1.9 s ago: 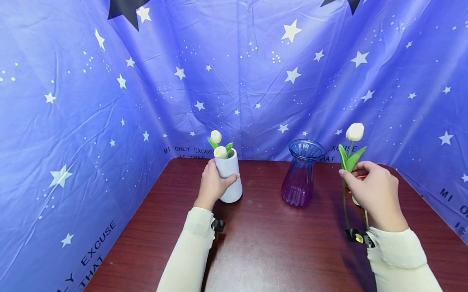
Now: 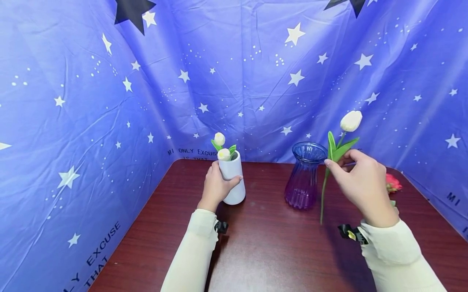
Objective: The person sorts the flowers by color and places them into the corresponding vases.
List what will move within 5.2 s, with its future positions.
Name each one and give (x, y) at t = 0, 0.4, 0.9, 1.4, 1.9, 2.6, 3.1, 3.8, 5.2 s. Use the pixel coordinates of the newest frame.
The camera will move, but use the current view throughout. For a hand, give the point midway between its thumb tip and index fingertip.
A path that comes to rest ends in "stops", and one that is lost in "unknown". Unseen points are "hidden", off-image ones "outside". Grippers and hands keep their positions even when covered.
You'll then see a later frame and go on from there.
white tulip: (334, 156) (327, 152) (319, 148) (311, 138) (300, 133) (296, 121) (292, 117) (279, 118) (257, 132)
right hand: (338, 163) (331, 158) (322, 152) (315, 141) (309, 136) (306, 123) (303, 117) (291, 114) (266, 131)

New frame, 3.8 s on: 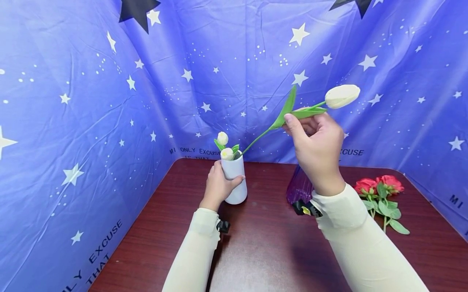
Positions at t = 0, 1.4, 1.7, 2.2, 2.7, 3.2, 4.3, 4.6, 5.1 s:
white tulip: (284, 118) (261, 132) (256, 135) (253, 140) (250, 143) (247, 146) (244, 148) stops
right hand: (296, 114) (270, 131) (264, 136) (259, 142) (253, 147) (250, 150) (247, 155) stops

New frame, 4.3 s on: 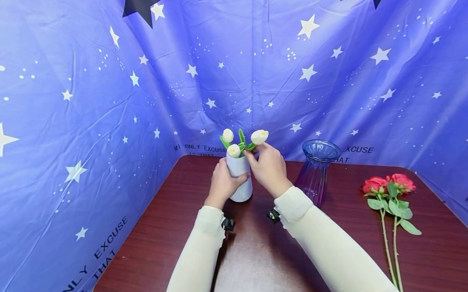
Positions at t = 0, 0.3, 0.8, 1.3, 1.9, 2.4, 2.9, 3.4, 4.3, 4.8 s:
left hand: (245, 167) (244, 167) (244, 167) (245, 167) (244, 171) (245, 185) (255, 197) (276, 183) (310, 153) (320, 147)
right hand: (253, 153) (252, 155) (252, 155) (257, 158) (271, 169) (282, 181) (303, 191) (339, 197) (368, 202) (375, 206)

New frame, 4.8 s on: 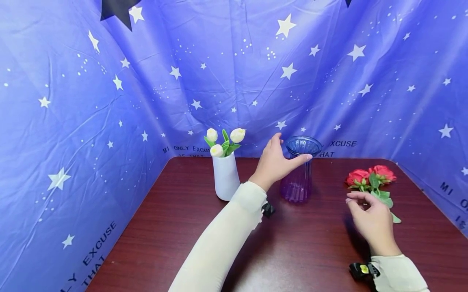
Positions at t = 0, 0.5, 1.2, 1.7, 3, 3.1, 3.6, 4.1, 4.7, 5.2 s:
red rose: (361, 186) (361, 186) (361, 186) (361, 186) (352, 194) (352, 191) (349, 183) (349, 172) (351, 157) (351, 148)
left hand: (302, 143) (308, 145) (302, 147) (300, 147) (295, 151) stops
right hand: (356, 197) (360, 198) (368, 207) (369, 213) (368, 212) (367, 211) (365, 203) (364, 193) (367, 180) (365, 170)

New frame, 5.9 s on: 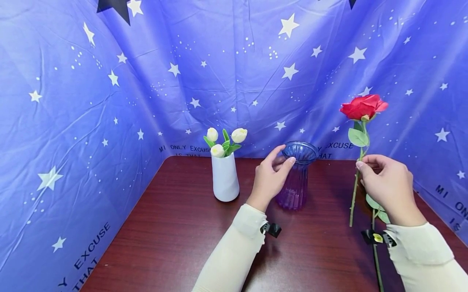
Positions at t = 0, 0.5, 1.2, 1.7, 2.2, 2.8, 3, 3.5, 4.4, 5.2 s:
red rose: (363, 140) (367, 132) (370, 122) (376, 117) (381, 111) (383, 103) (383, 102) (386, 95) (389, 86) (377, 90)
right hand: (367, 162) (367, 155) (367, 145) (370, 141) (373, 136) (374, 128) (373, 127) (375, 120) (374, 110) (362, 111)

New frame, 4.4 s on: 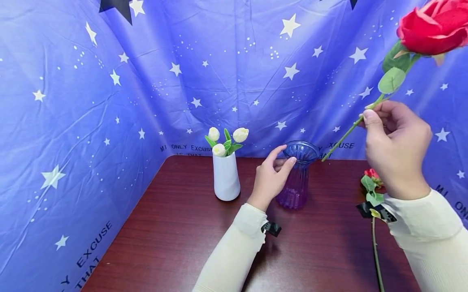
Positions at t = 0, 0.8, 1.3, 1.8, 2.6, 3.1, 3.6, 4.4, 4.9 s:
red rose: (390, 87) (378, 90) (350, 103) (337, 110) (322, 121) (315, 126) (312, 131) (302, 137) (295, 144)
right hand: (375, 111) (363, 111) (344, 120) (334, 125) (324, 136) (319, 141) (316, 146) (311, 151) (311, 152)

